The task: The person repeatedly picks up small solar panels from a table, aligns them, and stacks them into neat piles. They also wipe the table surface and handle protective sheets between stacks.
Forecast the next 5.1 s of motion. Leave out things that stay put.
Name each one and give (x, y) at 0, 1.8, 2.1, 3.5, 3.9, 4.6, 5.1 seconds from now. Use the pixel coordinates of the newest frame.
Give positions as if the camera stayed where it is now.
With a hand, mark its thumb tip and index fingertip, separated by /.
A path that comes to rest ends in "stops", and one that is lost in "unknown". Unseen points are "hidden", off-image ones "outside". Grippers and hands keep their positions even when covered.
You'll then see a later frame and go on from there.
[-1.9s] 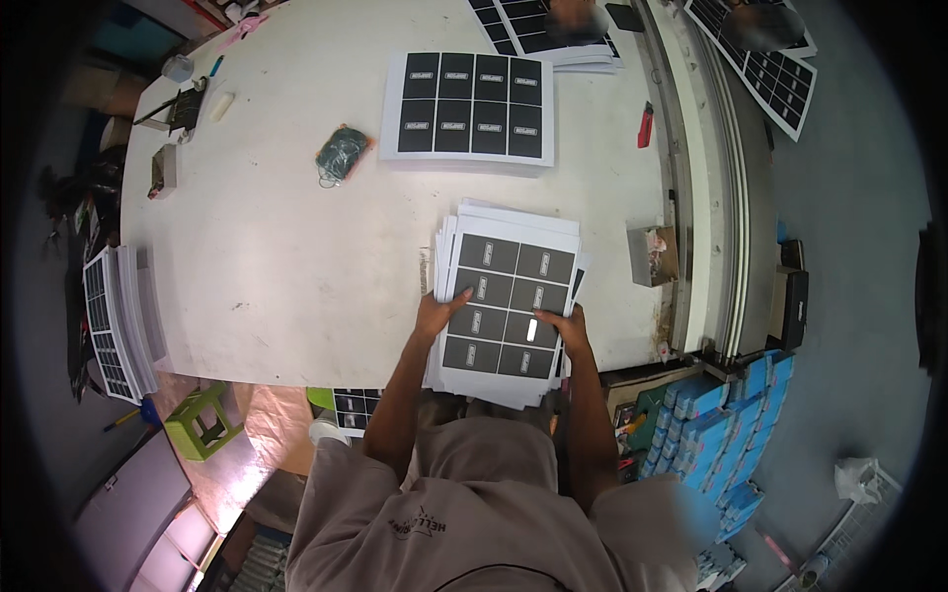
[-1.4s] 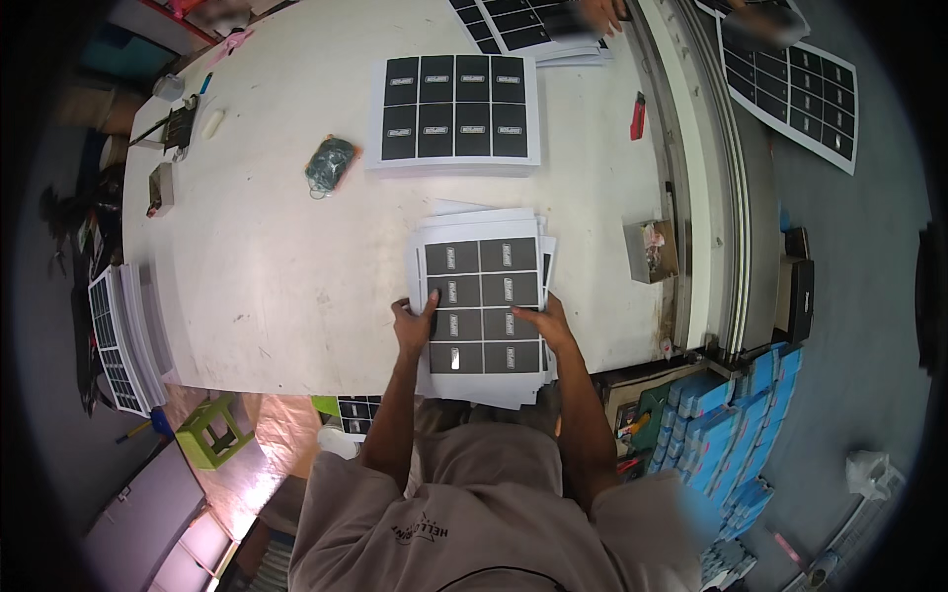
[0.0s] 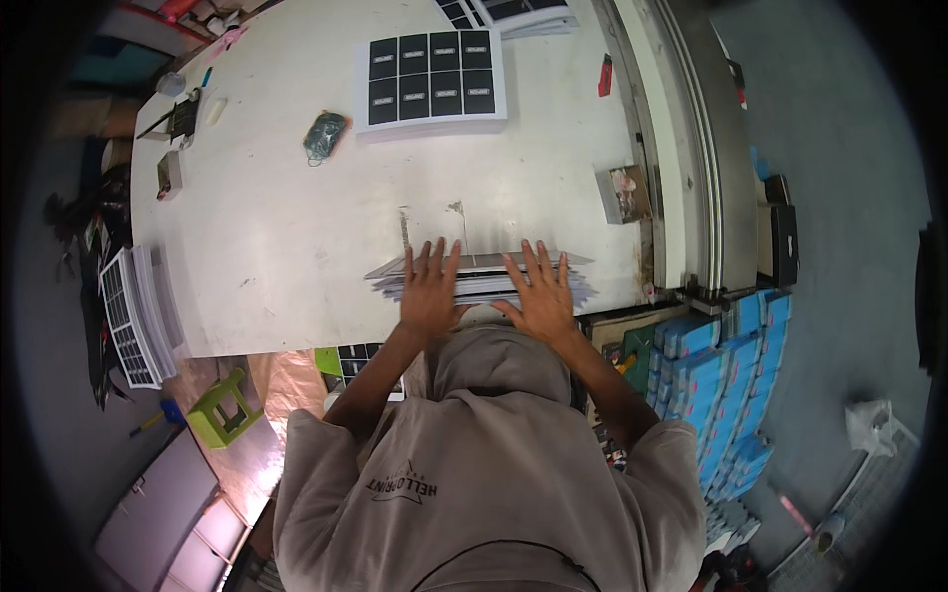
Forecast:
stack of white sheets printed with black rectangles: (483, 277) (507, 327) (500, 318) (488, 319) stops
left hand: (485, 303)/(465, 242) (390, 313)/(406, 309) (396, 282)/(434, 274) (386, 308)/(419, 295) (416, 297)/(423, 291) (434, 295)/(428, 308) (437, 296)/(442, 309)
right hand: (497, 304)/(513, 253) (588, 295)/(566, 304) (601, 278)/(553, 281) (579, 285)/(546, 285) (563, 279)/(550, 285) (545, 290)/(539, 298) (542, 285)/(535, 294)

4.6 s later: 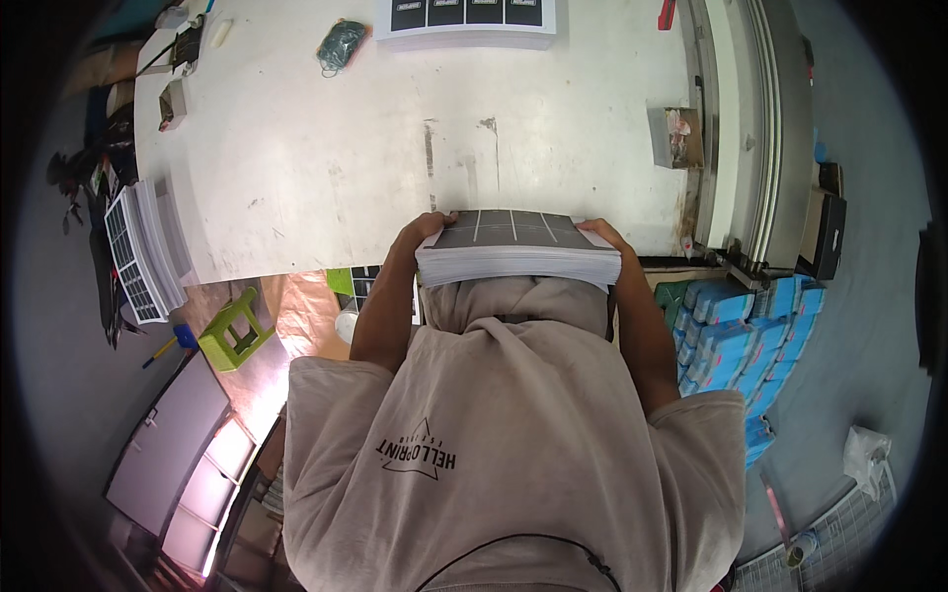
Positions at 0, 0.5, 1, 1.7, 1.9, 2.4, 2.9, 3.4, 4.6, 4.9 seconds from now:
stack of white sheets printed with black rectangles: (517, 243) (519, 244) (517, 245) (513, 183) stops
left hand: (456, 217)/(448, 230) (460, 218)/(464, 233) (461, 219)/(464, 232) (424, 167)/(386, 161) (425, 219)/(396, 201) (562, 208)/(525, 150) (361, 227)/(381, 207) (304, 401)/(317, 309) (354, 276)/(328, 225) (401, 289)/(379, 228)
right hand: (578, 224)/(570, 231) (576, 218)/(567, 226) (575, 219)/(565, 228) (591, 175)/(615, 166) (595, 200)/(609, 191) (605, 216)/(530, 183) (420, 378)/(362, 280) (349, 296)/(358, 261) (385, 266)/(349, 241) (419, 240)/(389, 227)

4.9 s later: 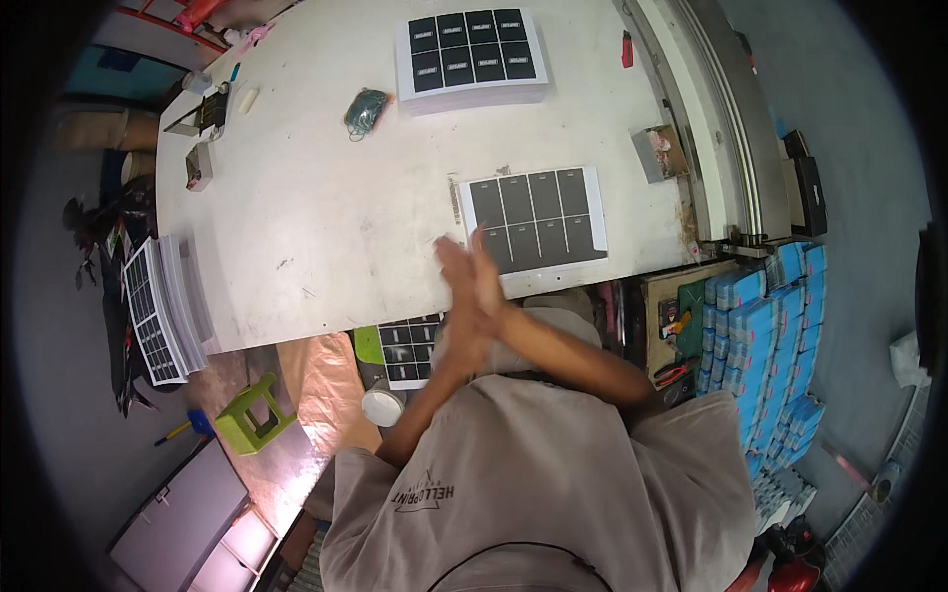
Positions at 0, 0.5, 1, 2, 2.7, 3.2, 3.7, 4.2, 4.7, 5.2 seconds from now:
left hand: (460, 288)/(431, 243) (457, 236)/(426, 216) (527, 246)/(501, 224) (506, 189)/(464, 196) (490, 178)/(457, 181) (517, 224)/(478, 212) (518, 223)/(479, 211) (515, 218)/(475, 207) (513, 224)/(472, 211) (508, 222)/(469, 212)
right hand: (472, 245)/(437, 248) (501, 235)/(515, 211) (532, 246)/(550, 215) (530, 246)/(549, 216) (529, 244)/(550, 215) (533, 244)/(554, 213) (496, 178)/(501, 150) (516, 180)/(518, 149) (552, 177)/(551, 149) (504, 198)/(508, 167)

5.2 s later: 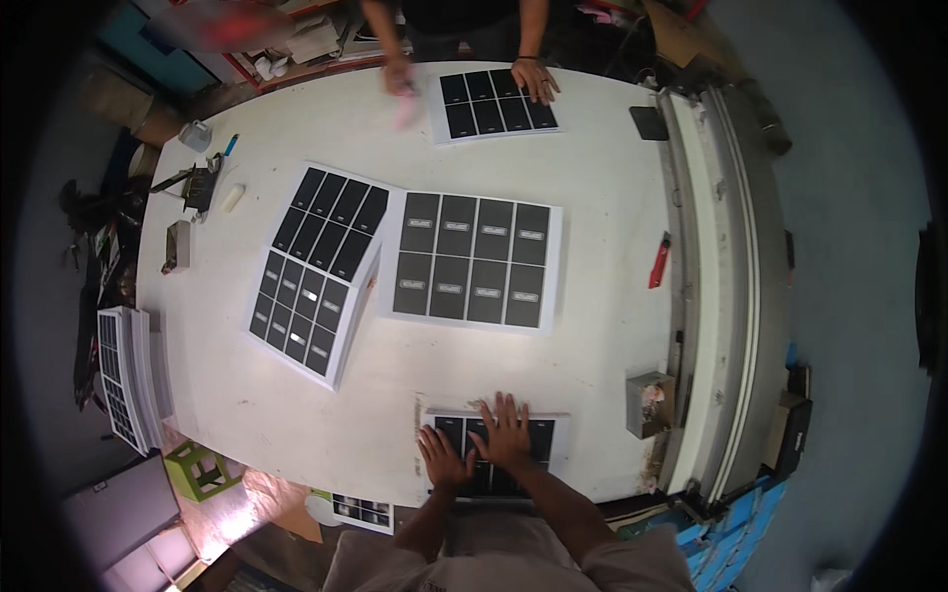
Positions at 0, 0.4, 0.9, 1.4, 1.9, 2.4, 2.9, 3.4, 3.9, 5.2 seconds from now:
left hand: (468, 444)/(431, 424) (456, 391)/(421, 385) (462, 457)/(428, 441) (458, 468)/(431, 448) (467, 464)/(438, 440) (465, 460)/(433, 439) (458, 462)/(434, 443) unknown
right hand: (469, 427)/(481, 395) (481, 439)/(488, 406) (477, 428)/(487, 399) (464, 430)/(485, 403) (464, 443)/(485, 417) (480, 472)/(490, 444) (504, 487)/(508, 460) (520, 426)/(538, 400) (523, 404)/(545, 380) (428, 388)/(453, 357)

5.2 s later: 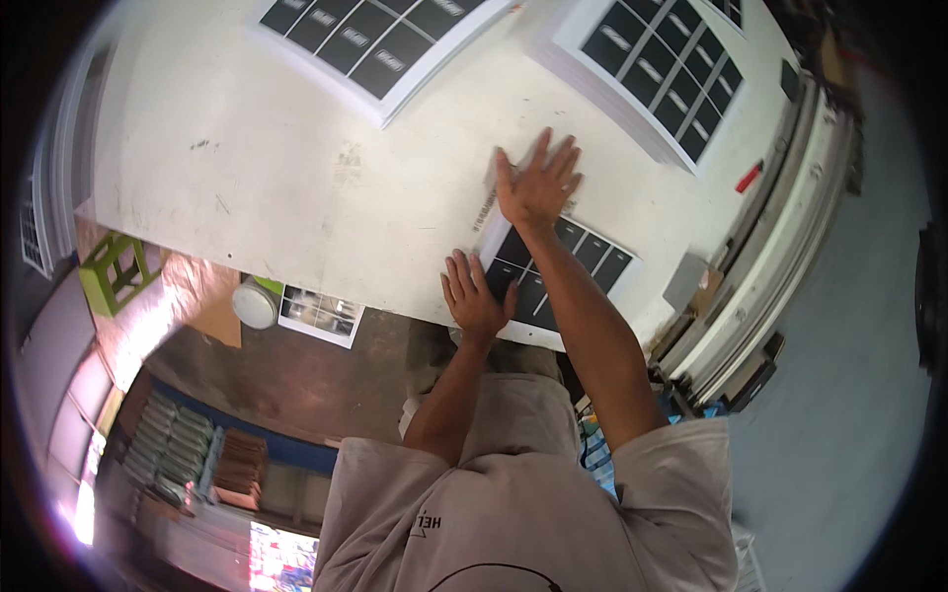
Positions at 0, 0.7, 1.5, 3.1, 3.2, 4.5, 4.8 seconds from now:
left hand: (512, 281)/(472, 255) (499, 276)/(458, 253) (542, 294)/(507, 273) (498, 310)/(469, 274) (501, 307)/(471, 271) (551, 249)/(515, 225) (552, 252)/(515, 229)
right hand: (500, 166)/(548, 140) (605, 253)/(643, 242) (556, 296)/(588, 277) (565, 196)/(594, 177) (567, 195)/(594, 177) (559, 287)/(579, 263) (581, 262)/(604, 248)

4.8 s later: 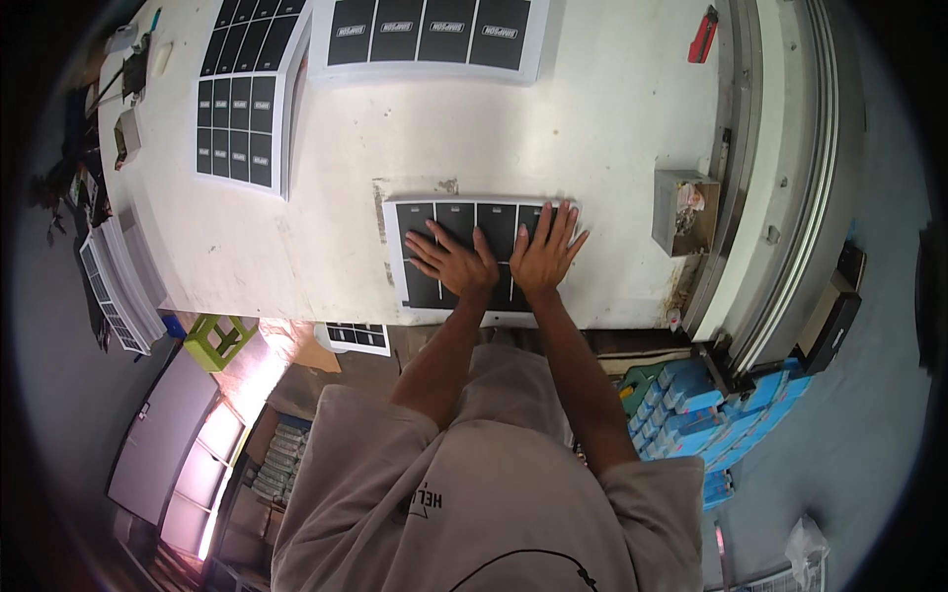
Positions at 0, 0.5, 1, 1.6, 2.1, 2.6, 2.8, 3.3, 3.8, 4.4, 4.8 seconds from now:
stack of white sheets printed with black rectangles: (476, 259) (476, 259) (476, 259) (475, 253) (466, 324) (473, 338) (472, 335) (435, 353) (465, 290) (476, 291) (468, 316)
left hand: (478, 230)/(426, 223) (436, 255)/(397, 235) (436, 251)/(395, 230) (397, 213)/(384, 220) (407, 316)/(385, 285) (380, 317)/(380, 298) (396, 286)/(413, 300) (341, 294)/(348, 267) (391, 290)/(368, 251) (405, 302)/(361, 259) (405, 318)/(355, 274)
right hand: (518, 228)/(541, 204) (524, 213)/(552, 190) (502, 237)/(531, 211) (547, 221)/(571, 226) (534, 321)/(561, 288) (565, 341)/(576, 315) (548, 303)/(536, 307) (555, 316)/(568, 268) (547, 289)/(569, 257) (558, 294)/(588, 255) (560, 312)/(597, 271)

